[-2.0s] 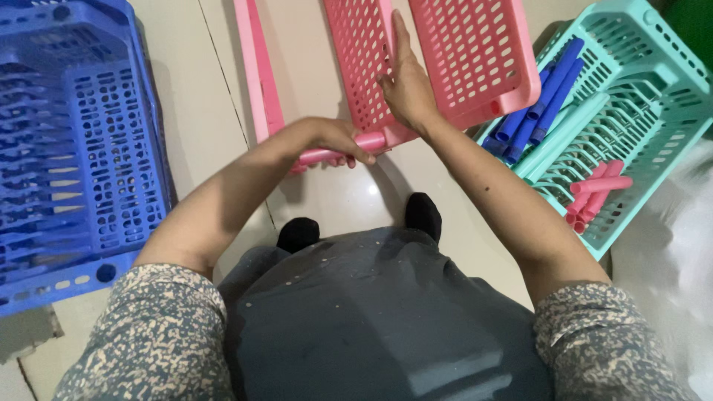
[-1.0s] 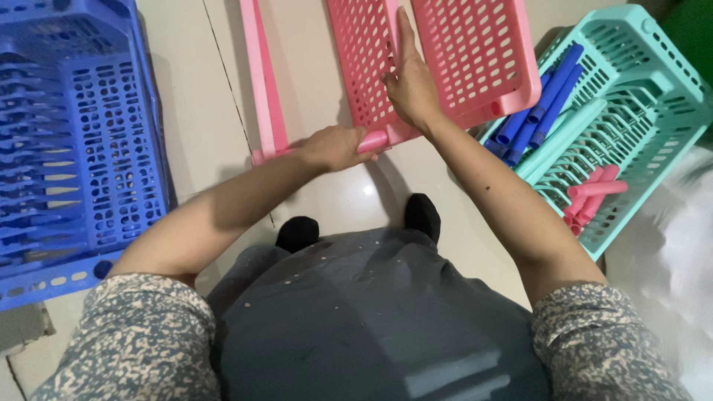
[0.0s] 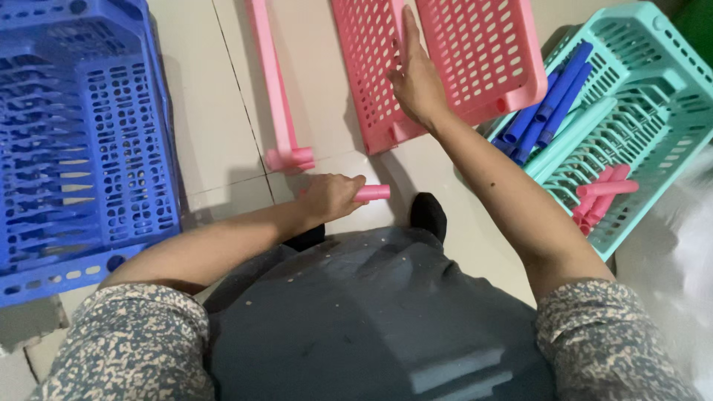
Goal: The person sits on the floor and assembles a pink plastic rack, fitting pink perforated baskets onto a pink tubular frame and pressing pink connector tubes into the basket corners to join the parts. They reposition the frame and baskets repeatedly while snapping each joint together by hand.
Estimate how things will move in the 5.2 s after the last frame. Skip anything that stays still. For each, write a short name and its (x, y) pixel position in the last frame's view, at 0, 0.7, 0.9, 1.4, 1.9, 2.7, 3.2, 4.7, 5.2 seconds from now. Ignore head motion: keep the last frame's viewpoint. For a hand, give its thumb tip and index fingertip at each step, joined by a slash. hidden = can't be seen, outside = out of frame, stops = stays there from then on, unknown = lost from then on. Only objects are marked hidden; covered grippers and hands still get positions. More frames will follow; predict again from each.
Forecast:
pink three-tier plastic rack: (385, 69) (367, 59) (375, 37) (375, 37) (375, 37) (375, 37) (375, 37) outside outside
pink connector tube: (345, 194) (368, 199) (368, 208) (401, 227) (474, 232) (566, 207) (561, 198) stops
left hand: (365, 204)/(355, 189) (384, 211)/(372, 195) (386, 218)/(378, 200) (427, 244)/(421, 220) (478, 266)/(492, 237) (470, 273)/(475, 263) (410, 157)/(422, 149) (296, 64)/(294, 44) (374, 51)/(379, 15)
right hand: (397, 75)/(412, 7) (399, 92)/(415, 64) (413, 144)/(435, 111) (460, 218)/(419, 213) (484, 230)/(473, 224) (545, 235)/(583, 236) (534, 225)/(571, 223) (437, 51)/(414, 16) (399, 62)/(392, 17)

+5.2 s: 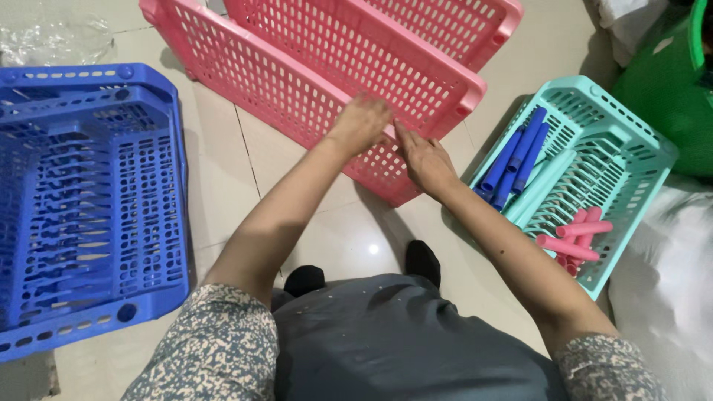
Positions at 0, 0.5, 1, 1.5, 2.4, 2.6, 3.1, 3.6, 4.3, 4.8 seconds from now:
pink three-tier plastic rack: (340, 65) (336, 64) (341, 89) (337, 101) (340, 125) (341, 119) (341, 126) (358, 139) stops
left hand: (383, 141)/(385, 114) (335, 108)/(344, 80) (320, 153)/(313, 122) (294, 174)/(273, 166) (310, 179)/(314, 152) (323, 184)/(328, 151) (329, 176)/(319, 169) (354, 225)/(342, 210) (348, 223)/(338, 216) (343, 220)/(338, 211)
right hand: (408, 153)/(400, 120) (445, 136)/(433, 108) (475, 145)/(485, 107) (371, 187)/(395, 138) (398, 163)/(429, 121) (419, 143)/(446, 101) (429, 147)/(441, 102) (450, 136)/(454, 98) (387, 229)/(391, 226) (388, 205)/(381, 194)

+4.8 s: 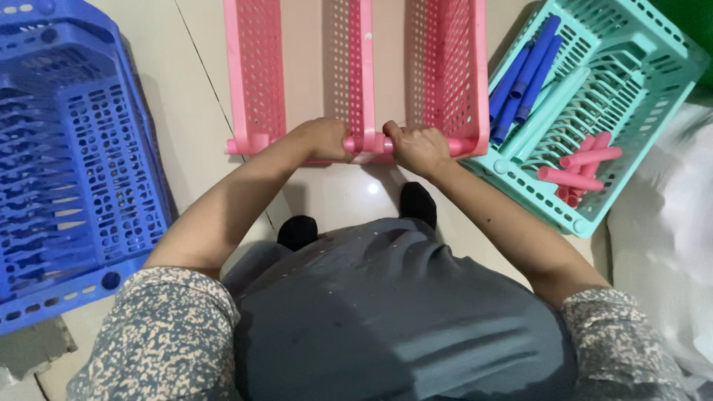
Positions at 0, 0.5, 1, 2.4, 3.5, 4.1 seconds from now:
right hand: (398, 143)/(390, 131) (394, 165)/(390, 160) (396, 154)/(392, 141) (397, 141)/(388, 129) (383, 159)/(377, 149) (385, 150)/(379, 134)

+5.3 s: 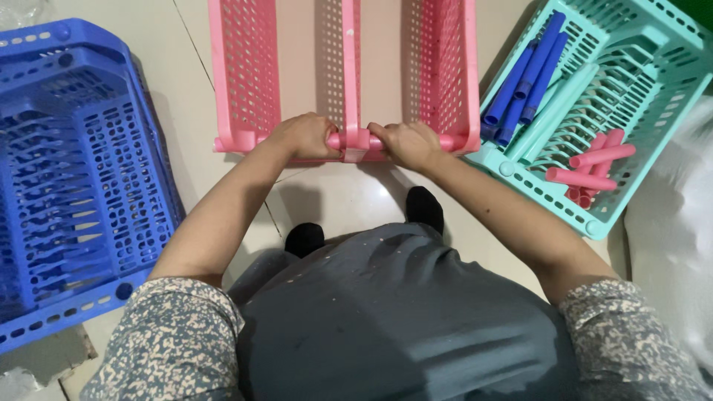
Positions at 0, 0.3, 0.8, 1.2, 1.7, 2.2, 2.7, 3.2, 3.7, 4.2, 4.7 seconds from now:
right hand: (385, 150)/(373, 132) (386, 146)/(375, 131) (372, 162)/(379, 154) (379, 148)/(375, 135) (376, 154)/(373, 142) (382, 160)/(379, 154) (385, 143)/(379, 133) (377, 156)/(373, 145) (379, 165)/(383, 158) (383, 150)/(380, 134) (382, 148)/(373, 133)

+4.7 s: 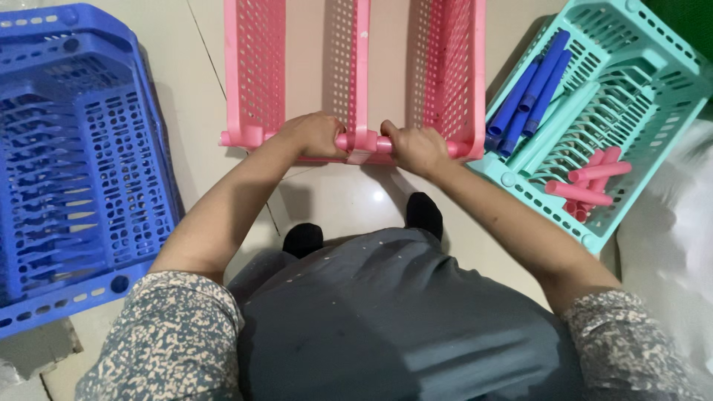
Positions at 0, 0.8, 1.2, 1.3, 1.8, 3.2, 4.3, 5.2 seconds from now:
pink three-tier plastic rack: (358, 69) (359, 69) (360, 67) (360, 68) (355, 71) (357, 62) (345, 70) (345, 84)
left hand: (344, 161)/(340, 145) (340, 161)/(334, 146) (341, 160)/(335, 146) (341, 160)/(335, 146) (339, 160)/(335, 141) (340, 153)/(336, 134) (438, 185)/(421, 179) (430, 170)/(424, 162)
right hand: (392, 150)/(384, 135) (388, 155)/(375, 133) (393, 144)/(386, 137) (394, 147)/(385, 137) (403, 154)/(392, 137) (469, 82)/(503, 24) (453, 91)/(495, 34) (462, 92)/(494, 36)

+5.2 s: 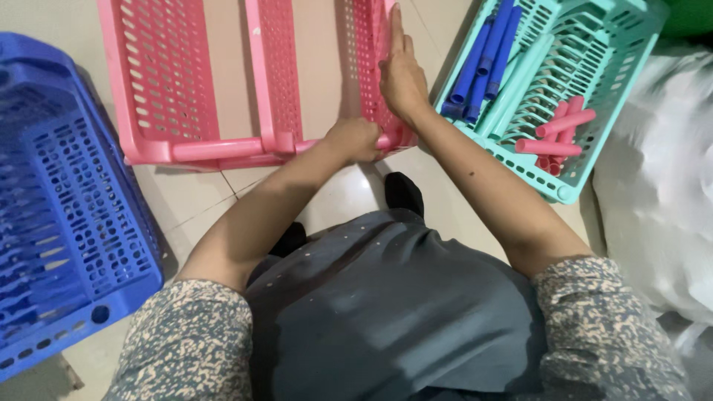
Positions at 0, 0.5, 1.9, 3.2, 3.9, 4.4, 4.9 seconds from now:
left hand: (373, 152)/(366, 145) (376, 152)/(363, 146) (360, 143)/(361, 138) (377, 148)/(368, 138) stops
right hand: (386, 68)/(403, 7) (388, 67)/(403, 4) (380, 60)/outside (376, 63)/outside stops

